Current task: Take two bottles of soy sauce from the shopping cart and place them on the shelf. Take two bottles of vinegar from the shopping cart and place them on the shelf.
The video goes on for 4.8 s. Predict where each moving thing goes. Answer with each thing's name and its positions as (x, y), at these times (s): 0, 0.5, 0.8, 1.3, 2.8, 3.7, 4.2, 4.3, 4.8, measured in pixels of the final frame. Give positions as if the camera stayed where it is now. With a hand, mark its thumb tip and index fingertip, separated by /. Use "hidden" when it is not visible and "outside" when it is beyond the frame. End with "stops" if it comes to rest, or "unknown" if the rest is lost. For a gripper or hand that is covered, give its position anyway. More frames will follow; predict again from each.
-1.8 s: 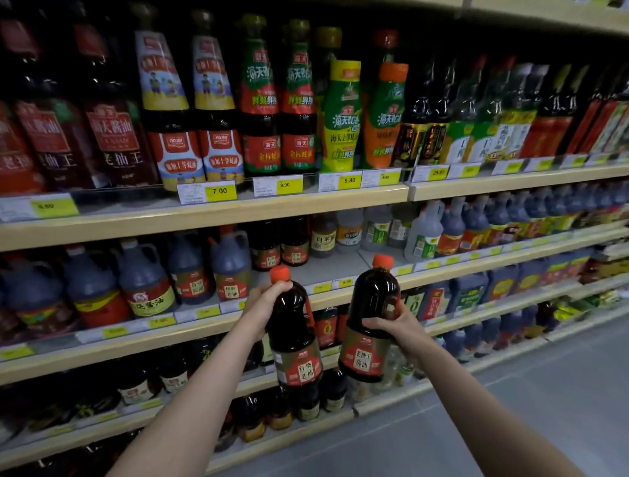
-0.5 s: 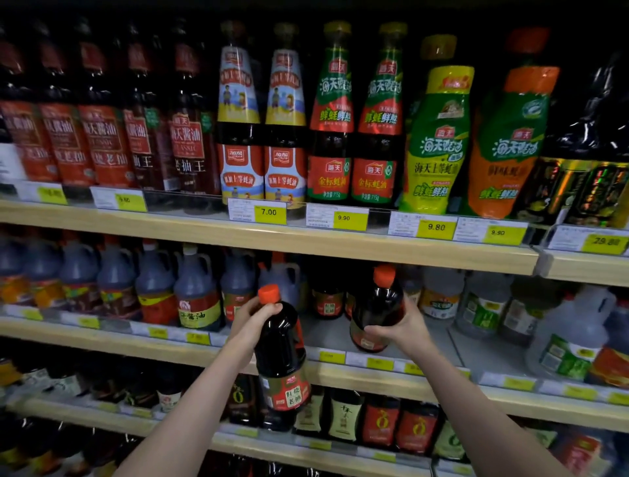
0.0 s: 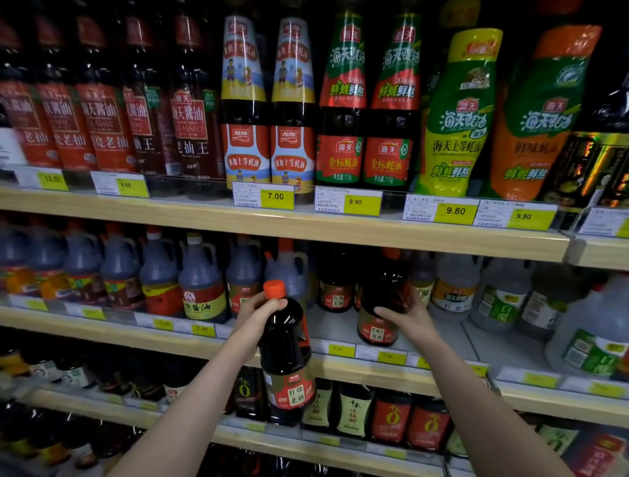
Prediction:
dark soy sauce bottle with red cap and handle: (286, 348) (324, 347) (341, 300) (332, 293) stops
left hand: (287, 302)/(288, 295) (336, 302)/(333, 291) (283, 293)/(279, 290) (275, 328)/(265, 329) outside outside outside outside outside
right hand: (375, 306)/(397, 280) (313, 380)/(329, 323) (324, 330)/(353, 290) (315, 312)/(354, 282) outside outside outside outside outside

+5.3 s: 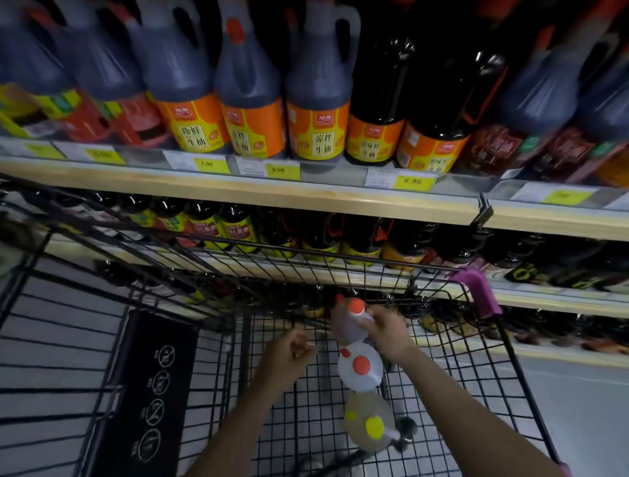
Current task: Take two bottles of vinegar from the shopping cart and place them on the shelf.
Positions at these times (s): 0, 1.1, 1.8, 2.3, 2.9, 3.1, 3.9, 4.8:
rice vinegar jug with pale yellow label: (351, 321) (428, 281) (437, 330) (456, 335) outside outside hidden hidden
white vinegar jug with orange and white label: (360, 367) (360, 367) (370, 341) (373, 329) (610, 409) outside outside outside
left hand: (316, 346)/(312, 337) (387, 359)/(365, 287) (392, 333)/(373, 318) (384, 298)/(378, 297) outside outside unknown
right hand: (357, 318)/(365, 325) (413, 320)/(429, 275) (421, 357)/(435, 328) (441, 363)/(459, 326) outside unknown

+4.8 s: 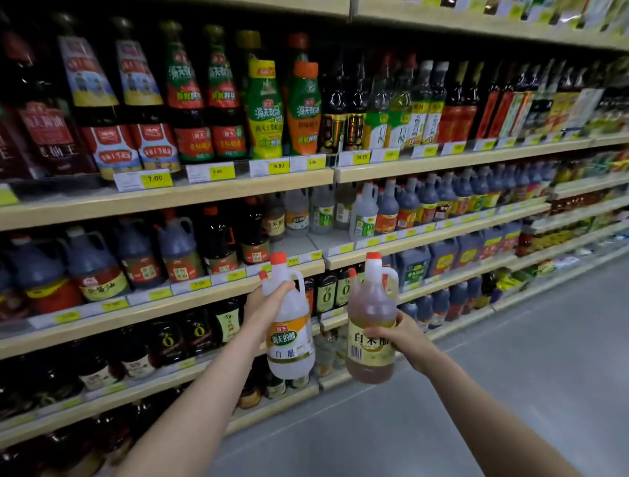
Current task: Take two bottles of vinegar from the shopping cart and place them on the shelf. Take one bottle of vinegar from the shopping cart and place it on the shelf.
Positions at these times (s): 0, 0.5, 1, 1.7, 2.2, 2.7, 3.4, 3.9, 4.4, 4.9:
rice vinegar jug with pale yellow label: (372, 321) (372, 266) (315, 226) (288, 226) (289, 226) (289, 226) (289, 226) (289, 226) (289, 226) hidden
white vinegar jug with orange and white label: (287, 319) (317, 277) (268, 277) (248, 277) (297, 256) (334, 223) (313, 219) (318, 218) (318, 218) hidden
left hand: (294, 282)/(288, 288) (318, 253)/(311, 262) (261, 252)/(255, 260) (242, 257)/(235, 263) (288, 236)/(284, 241) (295, 231)/(287, 234) (294, 245)/(271, 242) (285, 249)/(270, 246) (248, 352)/(240, 352) outside
right hand: (362, 336)/(365, 317) (367, 285)/(367, 263) (313, 244)/(314, 219) (287, 240)/(288, 221) (300, 276)/(290, 252) (330, 245)/(331, 216) (311, 235)/(315, 213) (327, 230)/(330, 221) (301, 304)/(301, 307) outside

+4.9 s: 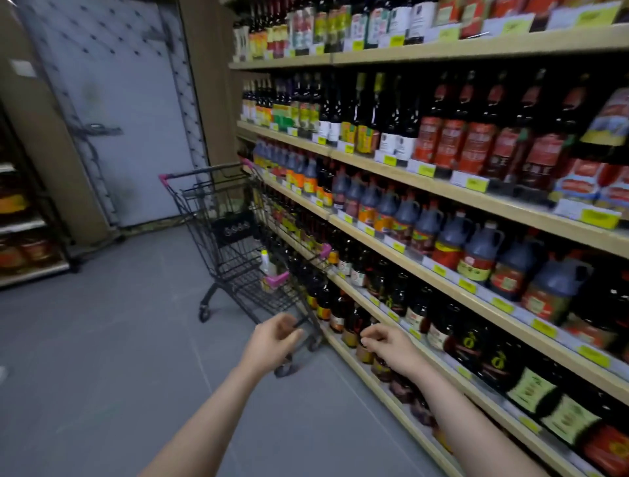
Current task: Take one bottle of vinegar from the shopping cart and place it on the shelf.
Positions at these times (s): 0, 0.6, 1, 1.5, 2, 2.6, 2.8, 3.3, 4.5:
clear vinegar jug with yellow cap: (268, 271) (268, 271) (268, 271) (268, 271) (267, 271) (275, 236) (277, 218) (290, 204) (400, 375)
left hand: (303, 330)/(297, 326) (231, 267)/(230, 265) (236, 230)/(235, 230) (244, 221)/(244, 217) (256, 248)/(260, 248) (255, 231)/(269, 229) (257, 220)/(271, 215) (269, 203)/(276, 200) (357, 315)/(370, 314)
right hand: (362, 340)/(360, 338) (264, 270)/(262, 266) (261, 239)/(262, 239) (257, 236)/(264, 235) (260, 253)/(268, 252) (273, 208)/(275, 211) (275, 186)/(278, 189) (267, 194)/(277, 196) (356, 334)/(374, 351)

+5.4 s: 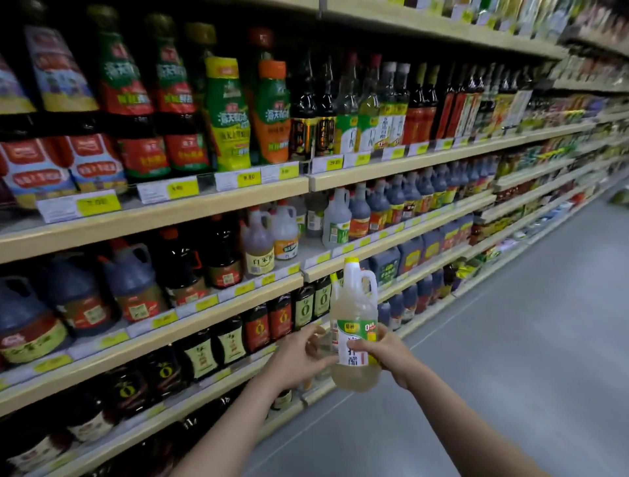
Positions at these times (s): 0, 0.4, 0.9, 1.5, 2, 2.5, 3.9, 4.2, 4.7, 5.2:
clear vinegar jug with yellow cap: (355, 327) (372, 267) (354, 221) (320, 220) (314, 223) stops
left hand: (339, 356)/(330, 331) (388, 294)/(367, 275) (338, 251)/(317, 237) (299, 273)/(289, 262) (303, 272)/(290, 262) (293, 259)/(276, 250) (277, 261)/(247, 257) (277, 258)/(245, 254) (311, 244)/(288, 223) (305, 247)/(290, 221)
right hand: (344, 347)/(351, 332) (370, 289)/(369, 273) (351, 241)/(353, 217) (314, 236)/(319, 214) (309, 237)/(316, 216) (313, 237)/(320, 219) (279, 246)/(291, 220) (278, 253)/(293, 224) (315, 232)/(329, 211) (309, 236)/(324, 217)

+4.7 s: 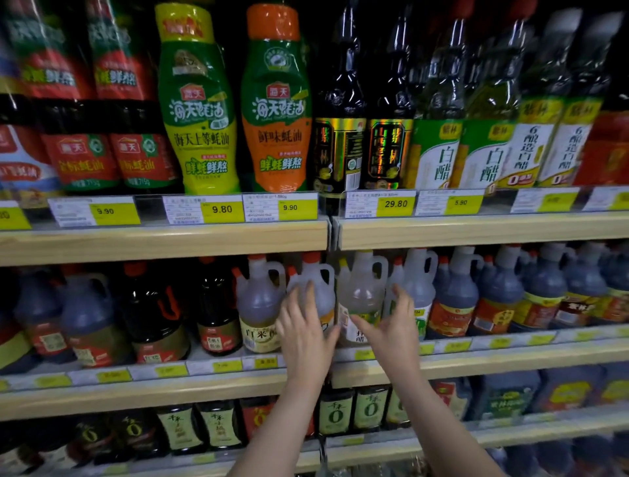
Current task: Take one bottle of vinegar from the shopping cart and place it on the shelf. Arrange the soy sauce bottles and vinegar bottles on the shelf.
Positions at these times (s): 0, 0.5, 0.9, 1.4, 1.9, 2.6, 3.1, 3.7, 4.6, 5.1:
dark soy sauce bottle with red cap: (215, 308) (215, 308) (215, 308) (215, 308) (212, 311) (209, 311) (207, 309) (200, 311) stops
left hand: (342, 330)/(311, 287) (336, 330)/(318, 285) (255, 341)/(227, 315) (140, 354)/(107, 322) (158, 339)/(120, 313) (165, 344)/(122, 313) (168, 343)/(125, 314) (45, 365)/(22, 339) outside outside
right hand: (349, 314)/(388, 283) (344, 315)/(381, 289) (324, 333)/(351, 303) (200, 335)/(232, 312) (194, 311)/(233, 297) (184, 322)/(219, 324) (186, 323)/(219, 323) (119, 339)/(159, 312) (9, 308)/(56, 276) (9, 287)/(52, 291)

